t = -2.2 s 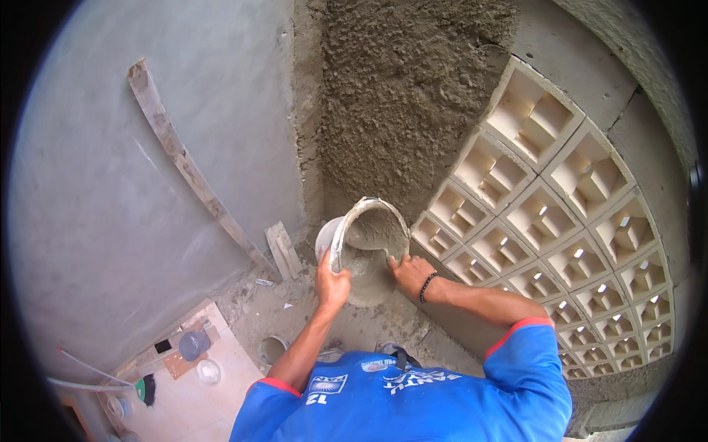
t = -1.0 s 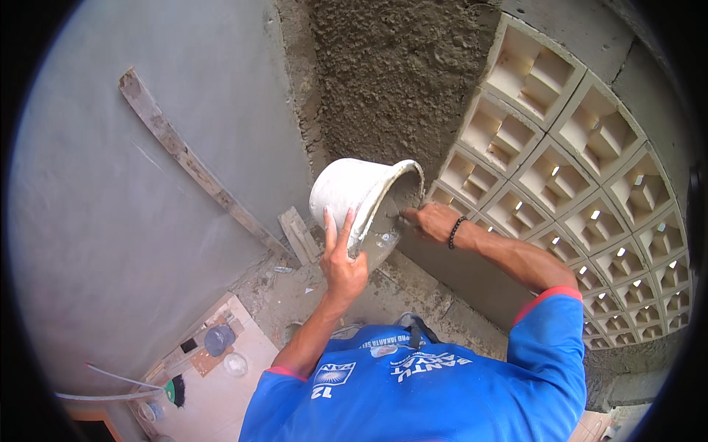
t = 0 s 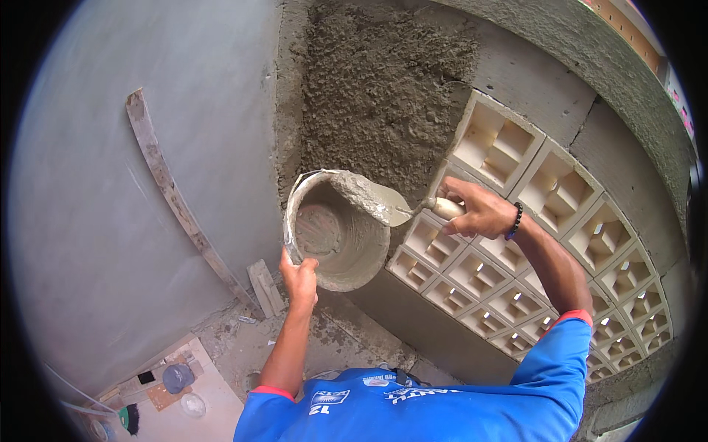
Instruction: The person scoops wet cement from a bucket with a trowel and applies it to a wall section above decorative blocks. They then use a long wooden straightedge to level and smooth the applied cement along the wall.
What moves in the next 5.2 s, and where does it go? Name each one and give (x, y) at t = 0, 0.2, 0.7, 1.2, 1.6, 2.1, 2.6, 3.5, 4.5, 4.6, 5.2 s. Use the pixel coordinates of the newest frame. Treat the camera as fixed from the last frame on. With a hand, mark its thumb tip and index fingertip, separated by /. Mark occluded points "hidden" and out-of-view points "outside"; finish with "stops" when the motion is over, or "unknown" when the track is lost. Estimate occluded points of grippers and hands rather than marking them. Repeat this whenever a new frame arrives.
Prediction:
white plastic bucket: (336, 230) (338, 235) (347, 270) (361, 270) (355, 267) (351, 277) (347, 267) (326, 246) (319, 245) (318, 249) (296, 244)
cement trowel: (393, 207) (389, 159) (488, 63) (394, 273) (354, 253) (349, 257) (353, 285) (357, 221) (329, 282) (329, 287) (347, 242)
left hand: (314, 261)/(299, 236) (315, 267)/(299, 243) (328, 299)/(312, 279) (338, 305)/(324, 285) (325, 300)/(317, 276) (318, 293)/(316, 262) (315, 290)/(312, 263) (312, 281)/(296, 252) (295, 273)/(279, 244) (295, 271)/(279, 245) (275, 273)/(264, 263)
right hand: (444, 231)/(443, 204) (463, 179)/(451, 154) (513, 81)/(507, 77) (424, 285)/(419, 282) (382, 286)/(373, 271) (390, 273)/(371, 263) (381, 297)/(368, 287) (367, 246)/(367, 235) (351, 289)/(346, 276) (348, 296)/(344, 283) (376, 268)/(374, 245)

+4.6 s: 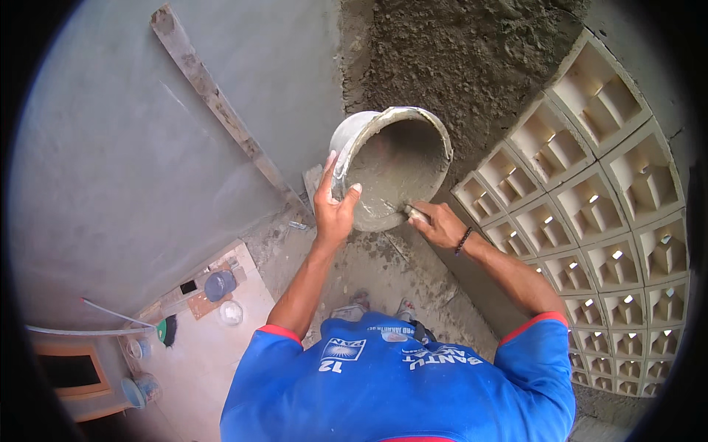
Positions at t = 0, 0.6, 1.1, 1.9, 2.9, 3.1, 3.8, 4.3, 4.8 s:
white plastic bucket: (392, 167) (363, 159) (356, 191) (388, 253) (423, 327) (422, 338) (441, 354) stops
cement trowel: (393, 208) (417, 166) (412, 127) (454, 285) (399, 347) (393, 373) (375, 416) (406, 412) (386, 408)
left hand: (358, 187)/(342, 156) (334, 187)/(322, 175) (335, 211)/(323, 201) (374, 266)/(358, 260) (401, 328)/(392, 317) (405, 338)/(400, 328) (400, 345)/(405, 335) (361, 289)/(363, 278) (345, 284)/(346, 272)
right hand: (413, 222)/(410, 206) (453, 198)/(454, 170) (499, 131)/(480, 107) (456, 279)/(457, 267) (433, 364)/(440, 353) (421, 383)/(430, 376) (409, 416)/(411, 417) (432, 416)/(429, 414) (419, 423)/(413, 423)

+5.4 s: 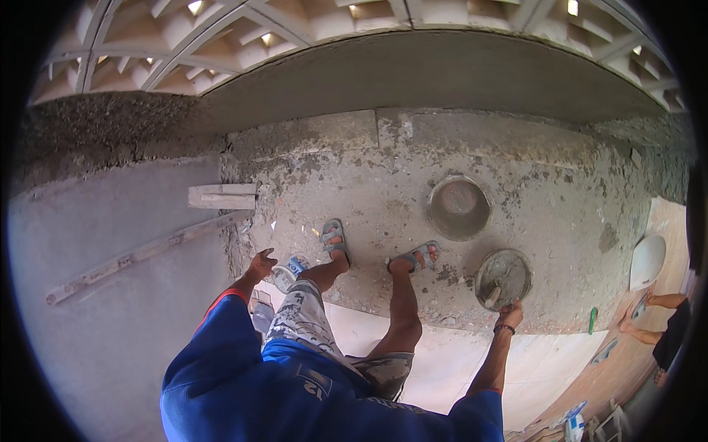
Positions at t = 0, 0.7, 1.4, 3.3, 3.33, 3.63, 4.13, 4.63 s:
grey bucket of cement: (502, 280) (370, 239) (341, 212) stops
long wooden straightedge: (144, 253) (144, 253) (144, 253) (133, 292) (132, 278) (134, 73) (256, 117) (351, 67)
left hand: (276, 262)/(274, 251) (275, 325)/(274, 317) (259, 304)/(256, 294) (62, 316)/(63, 305) (59, 304)/(61, 297) (39, 250)/(36, 240) (158, 192)/(178, 195) (229, 155)/(256, 151)
right hand: (518, 299)/(513, 302) (387, 268)/(392, 263) (400, 264)/(402, 258) (196, 222)/(196, 210) (185, 230)/(183, 214) (88, 251)/(88, 216) (36, 288)/(29, 230) unknown

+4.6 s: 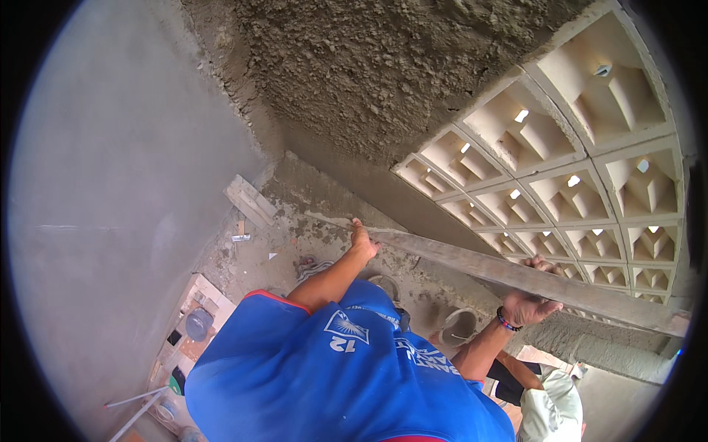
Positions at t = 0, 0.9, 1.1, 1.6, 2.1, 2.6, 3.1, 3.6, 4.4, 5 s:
long wooden straightedge: (487, 267) (407, 237) (409, 234) (406, 221) (408, 226) (404, 216) (399, 203) (402, 201) (400, 193) (405, 189)
left hand: (354, 218)/(363, 226) (364, 205)/(354, 218) (367, 202)/(357, 215) (369, 194)/(362, 203) (368, 199)/(362, 207) (365, 188)/(357, 196) (360, 171)/(350, 181) (363, 166)/(350, 177) (367, 159)/(351, 170) (370, 153)/(353, 162)
right hand: (557, 310)/(558, 271) (496, 278)/(492, 276) (488, 269)/(484, 267) (483, 255)/(477, 253) (476, 259)/(471, 257) (480, 252)/(475, 250) (484, 248)/(480, 246) (490, 248)/(485, 247) (499, 250)/(493, 248) (505, 251)/(498, 249)

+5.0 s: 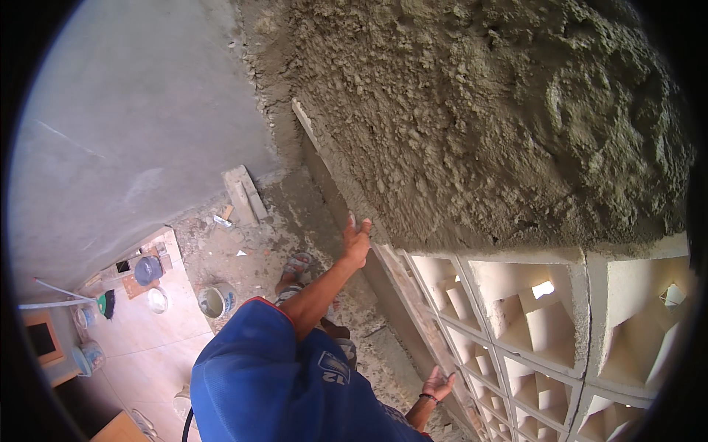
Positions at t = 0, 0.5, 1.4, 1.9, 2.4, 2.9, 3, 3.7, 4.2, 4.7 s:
long wooden straightedge: (393, 265) (405, 270) (372, 295) (372, 289) (387, 272) (384, 277) (382, 274) (376, 272) (377, 258) (380, 255)
left hand: (368, 219)/(349, 217) (384, 229)/(365, 223) (358, 254)/(334, 253) (341, 246)/(336, 242) (358, 227)/(350, 228) (355, 232)/(347, 234) (356, 229)/(348, 231) (351, 232)/(347, 233) (352, 220)/(341, 220) (359, 217)/(345, 216)
right hand: (455, 375)/(451, 368) (465, 384)/(459, 375) (438, 373)/(423, 376) (441, 384)/(436, 378) (452, 374)/(449, 366) (444, 367)/(438, 361) (443, 364)/(437, 358) (434, 359)/(427, 354) (438, 358)/(434, 350) (445, 364)/(441, 356)

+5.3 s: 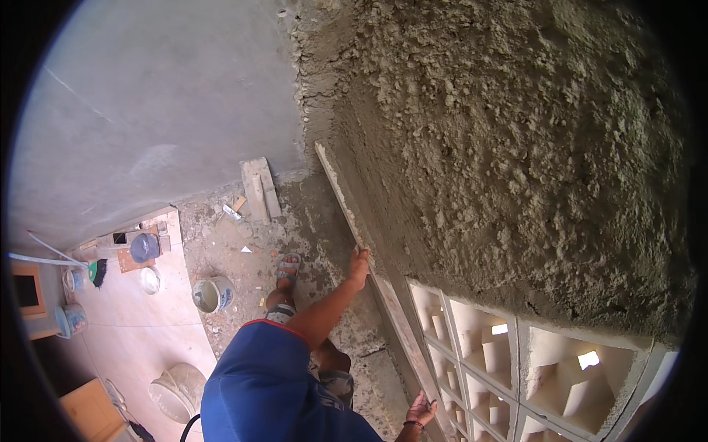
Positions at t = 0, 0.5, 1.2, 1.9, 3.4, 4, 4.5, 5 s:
long wooden straightedge: (386, 291) (393, 283) (399, 283) (392, 300) (405, 272) (410, 284) (414, 284) (426, 294)
left hand: (367, 247)/(359, 248) (377, 235)/(364, 239) (391, 234)/(372, 233) (378, 259)/(362, 259) (396, 234)/(374, 229) (403, 233)/(377, 227) (407, 234)/(375, 223) (422, 247)/(394, 237)
right hand: (439, 402)/(432, 395) (437, 393)/(433, 385) (441, 396)/(436, 387) (442, 412)/(436, 403) (445, 399)/(440, 389) (448, 404)/(443, 394) (452, 412)/(447, 404) (466, 431)/(462, 420)

